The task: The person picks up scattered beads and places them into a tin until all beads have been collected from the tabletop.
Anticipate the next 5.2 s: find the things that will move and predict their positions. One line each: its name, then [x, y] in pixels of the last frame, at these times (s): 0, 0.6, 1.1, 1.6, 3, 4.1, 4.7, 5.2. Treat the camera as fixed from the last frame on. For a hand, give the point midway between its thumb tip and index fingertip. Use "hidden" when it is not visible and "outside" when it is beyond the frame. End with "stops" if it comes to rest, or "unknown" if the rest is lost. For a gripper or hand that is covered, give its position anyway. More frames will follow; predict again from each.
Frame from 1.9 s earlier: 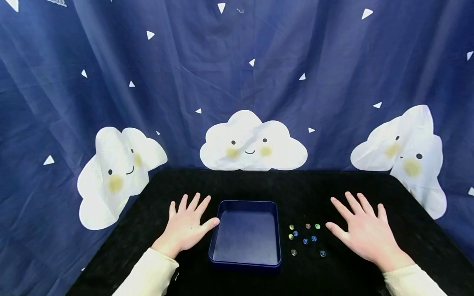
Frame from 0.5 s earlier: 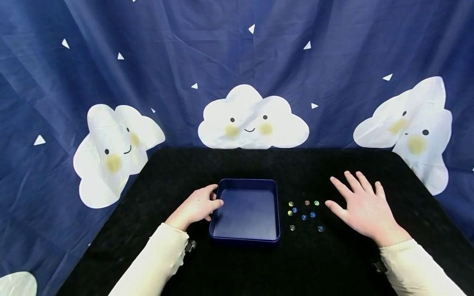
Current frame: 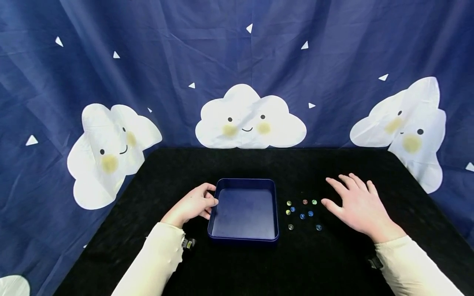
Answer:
green glass marble: [314, 201] [314, 201] [314, 201] [314, 203] [272, 197] [226, 198] stops
right hand: [325, 191] [313, 201] [313, 206] [313, 206] [270, 198] [317, 194] [330, 207] [327, 204]

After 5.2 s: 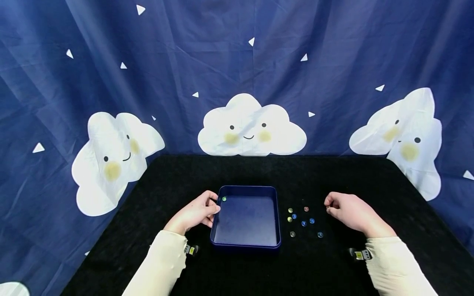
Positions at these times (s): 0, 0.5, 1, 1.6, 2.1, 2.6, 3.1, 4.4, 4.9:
red glass marble: [327, 206] [299, 208] [280, 219] [277, 225] [237, 204] stops
right hand: [327, 210] [298, 211] [277, 222] [272, 227] [274, 224] [293, 213] [311, 207] stops

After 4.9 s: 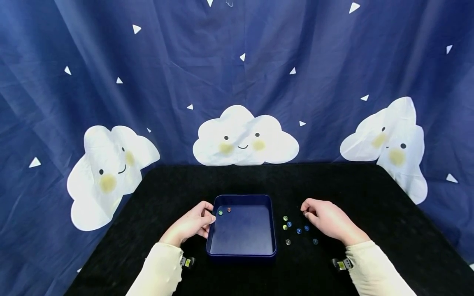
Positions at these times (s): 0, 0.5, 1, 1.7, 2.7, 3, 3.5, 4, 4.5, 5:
red glass marble: [304, 212] [299, 208] [288, 214] [274, 227] [222, 209] stops
blue glass marble: [307, 228] [307, 228] [307, 228] [307, 228] [307, 228] [307, 228] [307, 228] [307, 228] [304, 216] [294, 214]
right hand: [305, 214] [298, 211] [287, 217] [272, 229] [288, 217] [301, 214] [307, 229] [306, 229] [304, 217] [294, 216]

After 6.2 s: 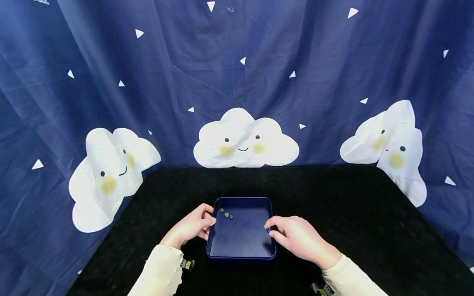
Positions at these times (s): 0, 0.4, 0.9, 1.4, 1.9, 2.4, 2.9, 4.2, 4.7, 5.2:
blue glass marble: [268, 230] [226, 211] stops
blue glass marble: [298, 233] [298, 233] [298, 233] [298, 233] [298, 233] [297, 232] [291, 223] [223, 210] stops
right hand: [267, 232] [269, 230] [281, 222] [294, 219] [296, 233] [297, 234] [292, 225] [271, 229] [276, 227] [283, 223]

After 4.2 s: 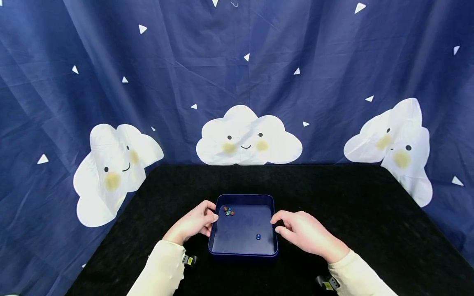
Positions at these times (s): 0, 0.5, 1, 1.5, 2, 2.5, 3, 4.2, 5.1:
bright blue glass marble: [291, 225] [291, 225] [291, 225] [291, 225] [291, 225] [294, 228] [290, 223] [276, 224] [274, 226]
right hand: [273, 228] [278, 225] [286, 221] [291, 223] [291, 226] [294, 230] [290, 224] [275, 225] [272, 227]

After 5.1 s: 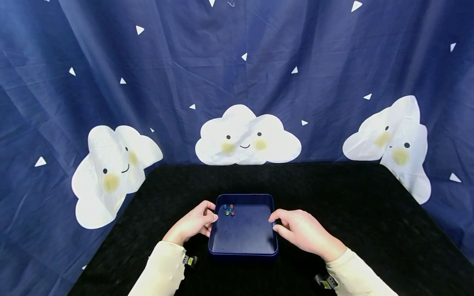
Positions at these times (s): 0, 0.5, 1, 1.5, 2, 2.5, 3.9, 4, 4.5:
bright blue glass marble: [273, 224] [272, 225] [226, 209] stops
yellow-green glass marble: [287, 217] [287, 217] [287, 217] [287, 217] [287, 217] [287, 217] [295, 226] [294, 227] [293, 219]
right hand: [271, 226] [271, 226] [273, 225] [281, 220] [292, 215] [292, 217] [294, 229] [295, 229] [292, 221]

